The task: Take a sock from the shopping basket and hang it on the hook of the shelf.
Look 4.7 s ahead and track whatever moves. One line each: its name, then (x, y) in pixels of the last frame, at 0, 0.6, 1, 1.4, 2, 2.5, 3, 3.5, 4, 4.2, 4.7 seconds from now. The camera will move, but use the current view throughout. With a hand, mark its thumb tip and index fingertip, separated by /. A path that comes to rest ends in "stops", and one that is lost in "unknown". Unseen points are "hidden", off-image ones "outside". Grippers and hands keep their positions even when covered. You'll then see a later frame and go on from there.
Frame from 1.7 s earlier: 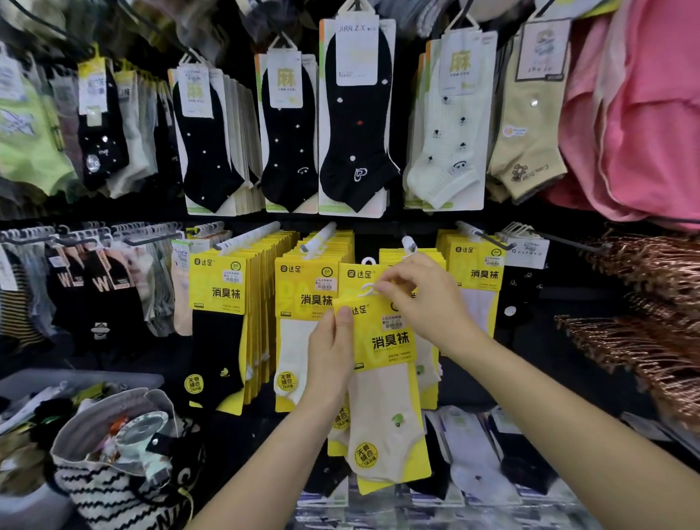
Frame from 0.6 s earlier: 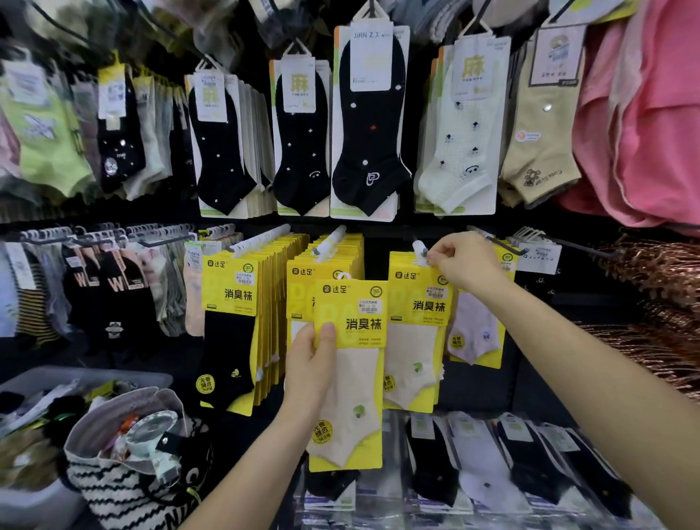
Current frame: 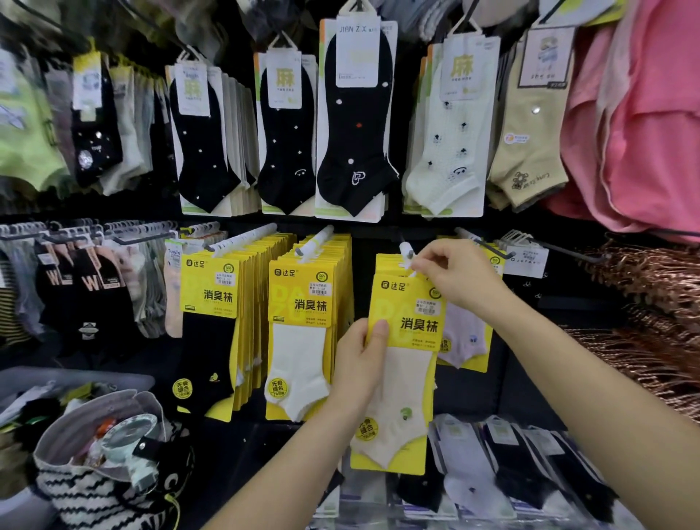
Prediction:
cream socks on yellow card: (398, 374) (402, 342) (401, 340) (403, 335) (408, 347) stops
left hand: (382, 319)/(390, 333) (384, 319)/(364, 320) (405, 267)/(401, 259) (407, 273)/(403, 265) (381, 459)/(345, 417) outside outside outside outside outside (359, 472)/(342, 442)
right hand: (412, 259)/(412, 269) (419, 253)/(421, 248) (416, 276)/(419, 263) (406, 286)/(417, 264) (422, 455)/(437, 427) outside outside outside outside outside (380, 447)/(388, 441)

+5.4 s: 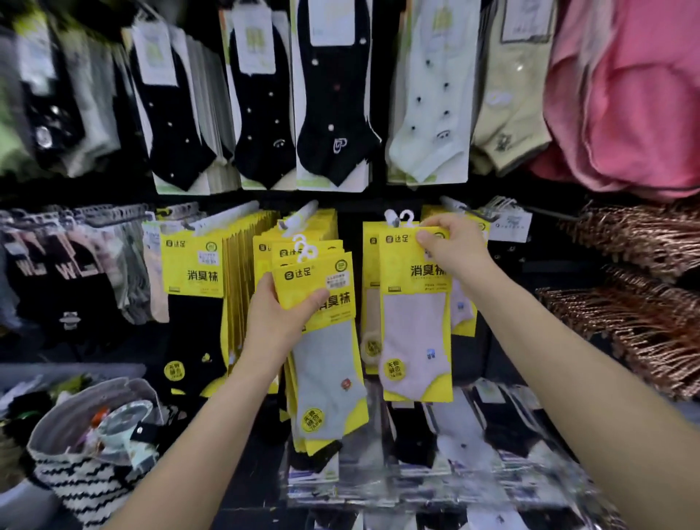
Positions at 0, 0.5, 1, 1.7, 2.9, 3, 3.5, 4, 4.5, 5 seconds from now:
lilac socks on yellow card: (416, 315) (395, 310) hidden hidden hidden hidden hidden hidden hidden hidden
gray socks on yellow card: (323, 348) (339, 348) (380, 353) (396, 314) hidden hidden hidden hidden hidden hidden
black socks on yellow card: hidden hidden hidden (338, 367) (400, 335) (405, 320) (391, 313) (418, 329) hidden hidden
gray socks on yellow card: hidden hidden hidden hidden (348, 369) (342, 362) (322, 370) (375, 361) (390, 347) (395, 325)
gray socks on yellow card: hidden hidden hidden hidden hidden hidden hidden hidden (343, 345) (315, 353)
left hand: (325, 288)/(300, 274) (343, 280)/(319, 267) (363, 273)/(347, 261) (318, 285)/(310, 276) (329, 268)/(339, 265) (308, 269)/(318, 266) (289, 276)/(301, 275) (356, 262)/(361, 262) (333, 263)/(346, 269) (278, 277)/(292, 275)
right hand: (418, 228)/(418, 223) (413, 234)/(421, 229) (386, 254)/(394, 248) (406, 209)/(402, 218) (415, 240)/(421, 243) (422, 230)/(426, 234) (400, 236)/(408, 239) (384, 263)/(408, 260) (405, 256)/(418, 257) (408, 237)/(416, 241)

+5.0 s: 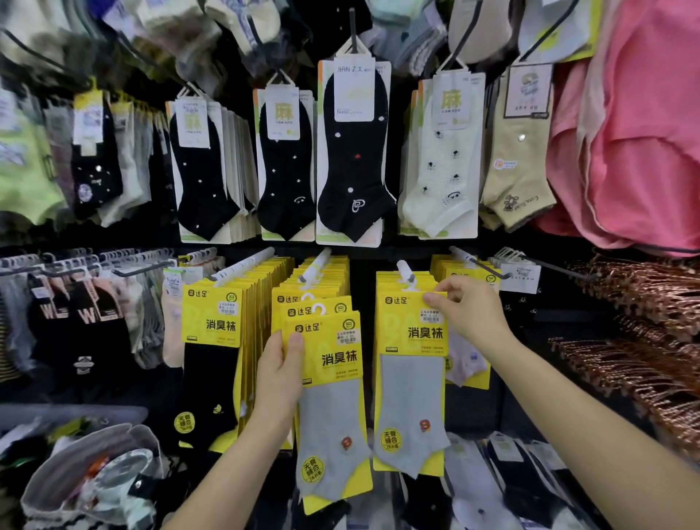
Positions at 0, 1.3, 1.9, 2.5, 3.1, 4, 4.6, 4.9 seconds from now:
gray socks on yellow card: (330, 410) (414, 371) (421, 374) hidden hidden hidden hidden hidden
black socks on yellow card: hidden (357, 368) (368, 390) (415, 363) (408, 369) (417, 367) stops
left hand: (296, 330)/(309, 328) (337, 308)/(319, 304) (364, 326)/(367, 327) (397, 323)/(382, 315) (402, 298)/(381, 278) outside/(367, 523) outside outside
right hand: (422, 292)/(430, 295) (429, 260)/(434, 274) (399, 278)/(404, 288) (416, 262)/(416, 272) (410, 315)/(436, 284) outside/(424, 510) outside outside

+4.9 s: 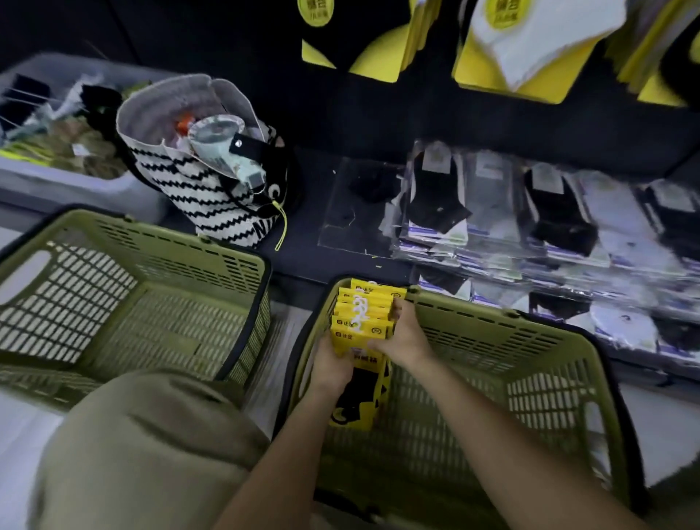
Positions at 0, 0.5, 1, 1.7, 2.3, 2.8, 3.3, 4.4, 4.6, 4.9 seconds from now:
black socks on yellow card: (359, 377) (382, 394) (434, 406) (530, 303) outside outside outside hidden hidden hidden
black socks on yellow card: hidden hidden hidden (501, 234) outside outside outside outside outside hidden
left hand: (351, 346)/(349, 330) (379, 371)/(347, 323) (435, 400)/(417, 356) (571, 225)/(545, 186) outside outside unknown
right hand: (361, 345)/(393, 303) (385, 376)/(399, 335) (442, 400)/(455, 362) (605, 227)/(630, 231) outside outside unknown

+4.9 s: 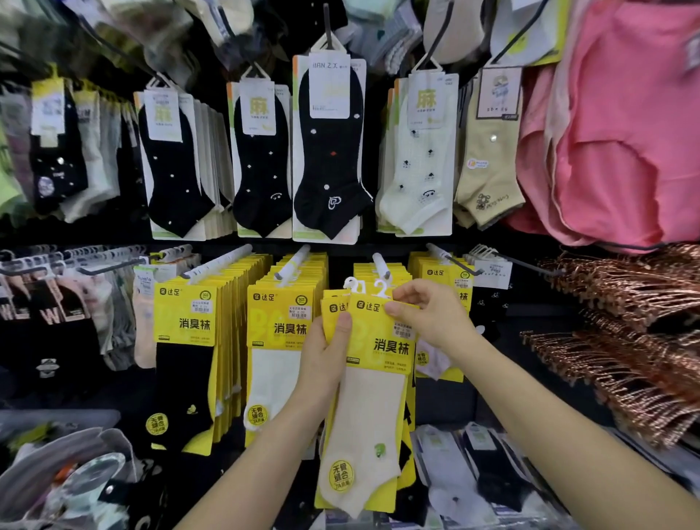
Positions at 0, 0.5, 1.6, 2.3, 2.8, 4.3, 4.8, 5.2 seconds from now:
cream socks on yellow card: (366, 404) (371, 399) (408, 369) hidden hidden hidden hidden hidden
black socks on yellow card: hidden hidden (366, 413) (400, 389) (391, 379) (389, 357) hidden hidden
black socks on yellow card: hidden hidden hidden (339, 415) (313, 421) (333, 410) (375, 405) (402, 369)
left hand: (347, 310)/(354, 310) (344, 309)/(347, 307) (343, 322)/(350, 321) (318, 327)/(328, 325) (285, 337)/(296, 328) (318, 326)/(328, 327) (334, 325)/(350, 330) (293, 337)/(306, 349)
right hand: (380, 304)/(390, 297) (392, 276)/(394, 282) (360, 297)/(383, 284) (414, 301)/(422, 304) (404, 298)/(422, 311) (401, 294)/(414, 291) (394, 311)/(410, 316) (422, 283)/(427, 280)

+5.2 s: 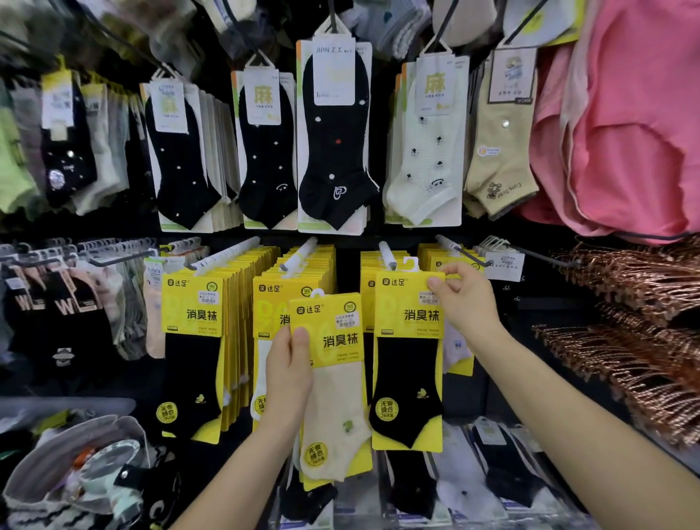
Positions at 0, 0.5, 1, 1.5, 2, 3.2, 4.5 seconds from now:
black socks on yellow card: (408, 361) (389, 355) (412, 380) (412, 380) hidden hidden hidden
cream socks on yellow card: (331, 388) (324, 398) (355, 393) (370, 395) (390, 353) hidden hidden
gray socks on yellow card: hidden hidden hidden hidden (318, 382) (392, 359) (396, 358)
left hand: (298, 328)/(312, 340) (304, 329)/(312, 337) (346, 323)/(347, 321) (362, 324)/(361, 323) (299, 329)/(308, 326) (377, 309)/(377, 313) (357, 256)/(388, 264)
right hand: (430, 274)/(435, 271) (411, 280)/(421, 276) (389, 296)/(396, 298) (396, 295)/(398, 300) (408, 257)/(408, 262) (402, 259)/(404, 268) (438, 248)/(410, 261)

